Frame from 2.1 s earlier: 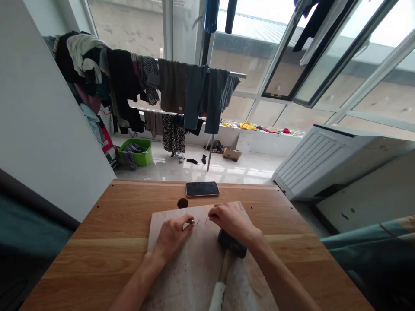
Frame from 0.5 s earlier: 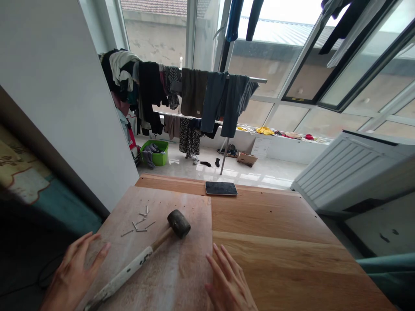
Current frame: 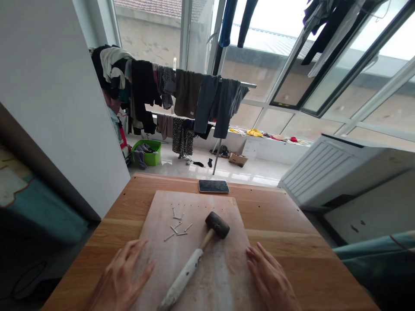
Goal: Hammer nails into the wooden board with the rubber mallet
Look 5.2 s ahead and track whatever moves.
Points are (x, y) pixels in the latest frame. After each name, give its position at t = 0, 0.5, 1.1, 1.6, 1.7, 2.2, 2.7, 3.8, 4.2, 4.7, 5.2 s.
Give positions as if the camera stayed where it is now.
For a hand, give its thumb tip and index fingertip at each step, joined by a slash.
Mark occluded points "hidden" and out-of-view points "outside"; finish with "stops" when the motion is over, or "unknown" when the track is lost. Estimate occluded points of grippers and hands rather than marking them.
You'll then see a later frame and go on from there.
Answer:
wooden board: (193, 251) (248, 255) (246, 250) stops
rubber mallet: (202, 247) (202, 247) (255, 247) (288, 238) (287, 236) (287, 240) (287, 233) (285, 242) stops
metal nail: (174, 212) (174, 212) (222, 218) (240, 209) (246, 204) (261, 207) (262, 207) hidden hidden hidden hidden
metal nail: hidden hidden hidden hidden hidden hidden hidden hidden (244, 222) (251, 205) (253, 203)
left hand: (150, 259)/(148, 243) (218, 246)/(213, 227) (222, 214)/(216, 213) (238, 211)/(237, 210) (246, 207)/(244, 205) (261, 207)/(263, 207) (260, 208)/(262, 208) (235, 230)/(238, 224) (239, 232)/(239, 228) (249, 209)/(251, 210) (250, 206)/(254, 208)
right hand: (250, 267)/(248, 251) (262, 271)/(266, 279) (252, 249)/(259, 260) (280, 243)/(285, 240) (278, 240)/(284, 236) (280, 234)/(281, 237) (278, 223)/(280, 229) (277, 230)/(279, 239) stops

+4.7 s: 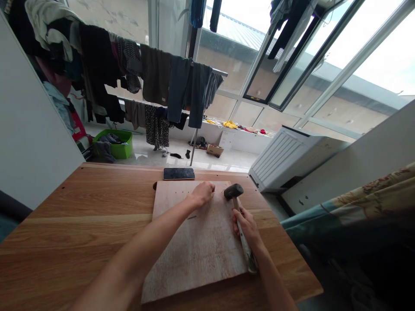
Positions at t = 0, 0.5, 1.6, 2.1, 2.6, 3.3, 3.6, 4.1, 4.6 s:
rubber mallet: (239, 218) (240, 218) (231, 212) (236, 225) (237, 225) (236, 225) (233, 219) (227, 211) (223, 216)
metal nail: hidden hidden hidden (195, 219) (207, 186) stops
left hand: (211, 194)/(213, 194) (213, 191)/(217, 192) (215, 191)/(215, 190) (193, 223)/(190, 218) (209, 188)/(210, 186) (208, 190)/(210, 188) (208, 190)/(210, 190) (206, 192)/(211, 187) (204, 190)/(208, 183)
right hand: (233, 209)/(235, 217) (232, 209)/(235, 217) (226, 204)/(225, 206) (233, 216)/(230, 219) (233, 216)/(231, 217) (232, 216)/(230, 219) (229, 210)/(226, 211) (221, 203)/(219, 203) (219, 208)/(218, 212)

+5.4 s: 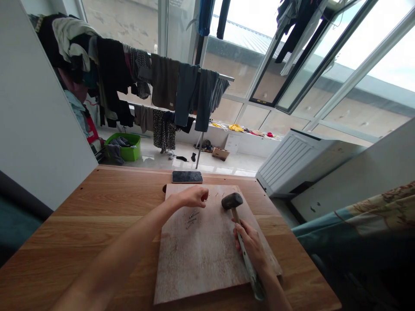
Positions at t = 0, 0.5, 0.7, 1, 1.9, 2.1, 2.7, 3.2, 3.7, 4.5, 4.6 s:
rubber mallet: (239, 232) (240, 234) (239, 233) (232, 223) (232, 233) (234, 233) (233, 232) (232, 232) (222, 217) (224, 232) (224, 232)
metal nail: (207, 199) (211, 191) (212, 192) (211, 191) (210, 195) (210, 195) (210, 195) (210, 195) hidden hidden hidden
metal nail: hidden hidden hidden hidden hidden (201, 221) (203, 193) stops
left hand: (202, 205)/(206, 202) (210, 194)/(213, 194) (210, 195)/(214, 195) (210, 195)/(214, 190) (194, 219)/(194, 222) (198, 220)/(197, 226) (202, 196)/(206, 194) (204, 196)/(205, 194) (204, 195)/(205, 196) (204, 226)/(202, 231) (205, 227)/(203, 230)
right hand: (236, 223)/(233, 224) (235, 223)/(233, 225) (235, 223)/(233, 227) (228, 215)/(226, 217) (228, 224)/(227, 229) (230, 223)/(227, 223) (230, 223)/(227, 230) (229, 224)/(226, 225) (217, 207)/(216, 211) (219, 222)/(218, 229) (219, 222)/(216, 226)

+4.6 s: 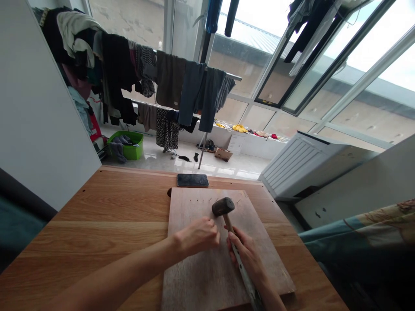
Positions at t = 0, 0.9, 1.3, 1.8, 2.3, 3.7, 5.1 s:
rubber mallet: (233, 242) (236, 241) (232, 234) (225, 228) (233, 241) (217, 229) (225, 242)
metal nail: (217, 239) (204, 198) stops
metal nail: hidden (196, 233) (196, 233) (196, 233) hidden (196, 198) (197, 201)
metal nail: hidden (204, 231) (204, 231) (204, 231) (204, 231) (204, 231) (190, 200)
left hand: (213, 235)/(211, 239) (204, 200)/(207, 200) (203, 200)/(207, 198) (202, 201)/(207, 189) (209, 240)/(209, 236) (196, 201)/(202, 191) (187, 203)/(188, 206)
right hand: (228, 232)/(224, 235) (232, 229)/(227, 226) (225, 222)/(222, 226) (217, 217)/(217, 223) (226, 232)/(225, 234) (209, 217)/(207, 217) (221, 233)/(219, 241)

